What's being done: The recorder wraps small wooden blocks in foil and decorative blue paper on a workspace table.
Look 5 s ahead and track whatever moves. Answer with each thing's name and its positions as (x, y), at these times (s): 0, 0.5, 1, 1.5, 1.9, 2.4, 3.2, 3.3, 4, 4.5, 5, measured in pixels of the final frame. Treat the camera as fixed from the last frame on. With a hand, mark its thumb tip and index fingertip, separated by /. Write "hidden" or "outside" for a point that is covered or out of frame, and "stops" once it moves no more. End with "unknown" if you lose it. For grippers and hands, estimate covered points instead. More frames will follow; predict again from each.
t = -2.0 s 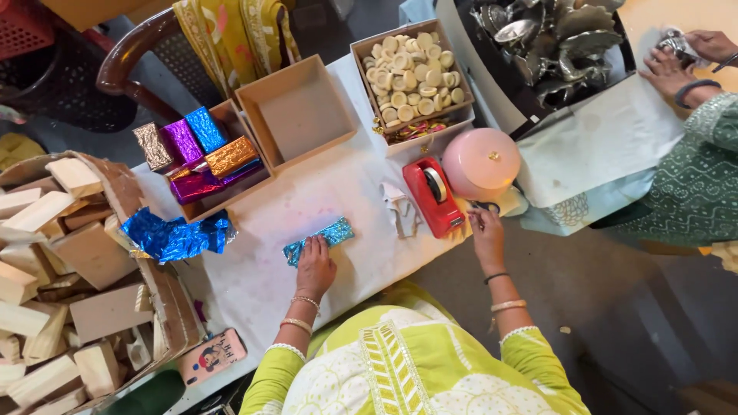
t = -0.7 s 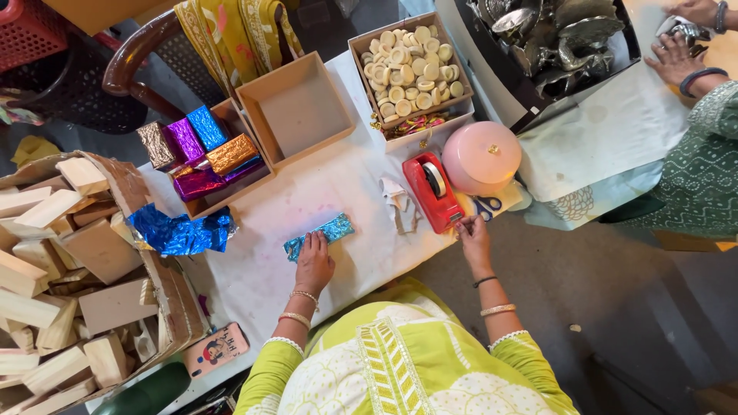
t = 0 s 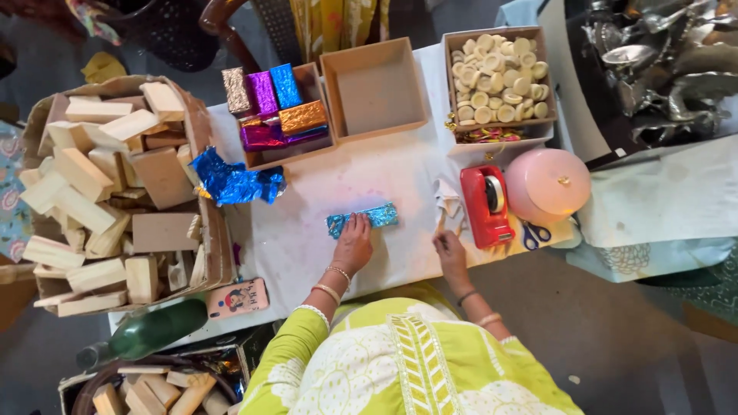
light blue foil-wrapped block: (362, 219) (357, 225) (359, 223) (365, 222) (366, 218) (365, 221) (374, 209) (375, 208) (376, 209) (372, 209) (369, 208)
left hand: (366, 240)/(363, 214) (369, 246)/(366, 218) (370, 245)/(366, 216) (369, 245)/(366, 215) (367, 240)/(366, 213) (366, 236)/(359, 205) (377, 218)/(363, 195) (376, 214)/(366, 195) (372, 207)/(371, 202) (370, 206)/(370, 202) (370, 213)/(360, 208)
right hand: (435, 239)/(437, 239) (375, 216)/(375, 213) (374, 210)/(375, 208) (378, 210)/(380, 200) (391, 193)/(391, 193) (405, 230)/(406, 230) (381, 214)/(375, 194) (381, 216)/(375, 196) (379, 206)/(382, 194) stops

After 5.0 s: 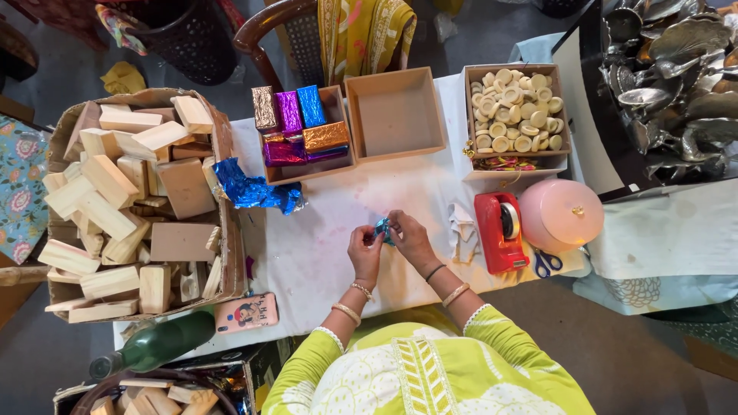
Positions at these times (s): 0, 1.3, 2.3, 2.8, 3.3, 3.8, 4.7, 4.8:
left hand: (382, 234)/(373, 228) (381, 245)/(387, 229) (380, 239)/(381, 223) (374, 239)/(388, 222) (373, 240)/(389, 223) (374, 241)/(387, 222) stops
right hand: (391, 229)/(392, 216) (393, 220)/(389, 216) (391, 234)/(387, 226) (399, 231)/(400, 224) (494, 238)/(499, 230) (525, 254)/(526, 254) (523, 265)/(532, 261) (520, 266)/(528, 266)

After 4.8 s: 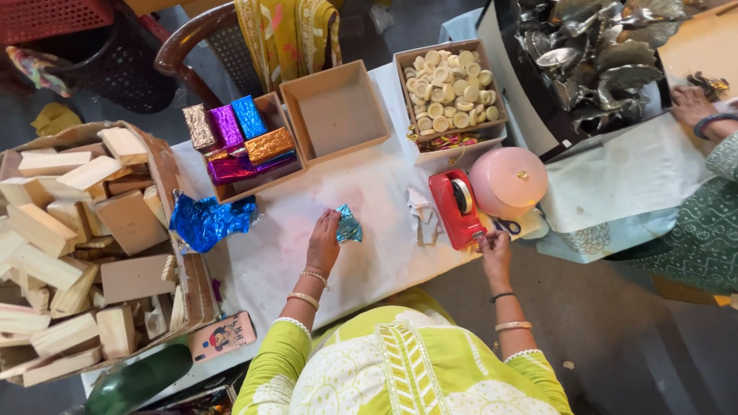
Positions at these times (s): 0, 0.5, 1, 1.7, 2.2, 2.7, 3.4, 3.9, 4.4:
left hand: (333, 228)/(338, 215) (331, 233)/(339, 217) (333, 234)/(341, 218) (334, 234)/(340, 220) (335, 234)/(340, 222) (335, 233)/(341, 223) (351, 226)/(349, 201) (339, 227)/(328, 210) (343, 229)/(336, 210)
right hand: (480, 236)/(488, 234) (479, 239)/(481, 240) (394, 234)/(396, 232) (343, 213)/(348, 210) (341, 214)/(346, 206) (349, 217)/(355, 207) (364, 228)/(368, 223) (363, 229)/(364, 207) (353, 225)/(347, 210)

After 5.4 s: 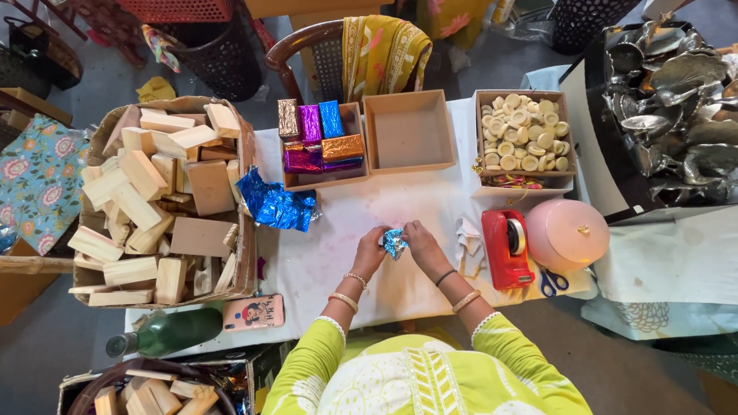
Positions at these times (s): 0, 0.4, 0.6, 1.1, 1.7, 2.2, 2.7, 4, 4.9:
left hand: (387, 244)/(390, 228) (387, 245)/(391, 230) (386, 246)/(392, 229) (386, 245)/(391, 229) (396, 240)/(393, 231) (397, 239)/(391, 236) (391, 241)/(394, 236) (397, 259)/(400, 245) (387, 254)/(392, 240)

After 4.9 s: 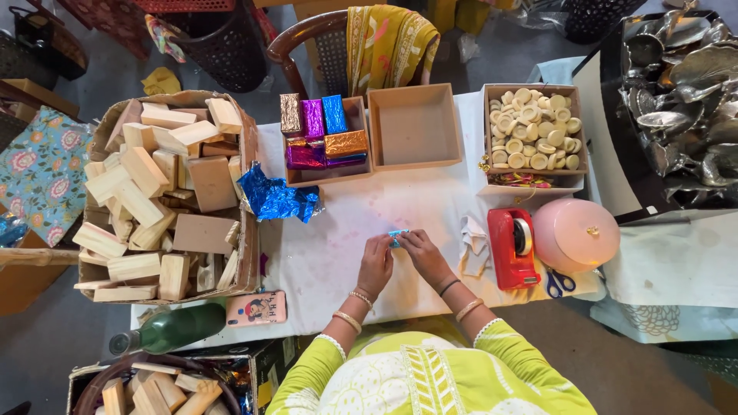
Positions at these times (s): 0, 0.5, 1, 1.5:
right hand: (408, 249)/(398, 236) (410, 234)/(411, 226) (417, 233)/(414, 229) (544, 274)/(551, 267)

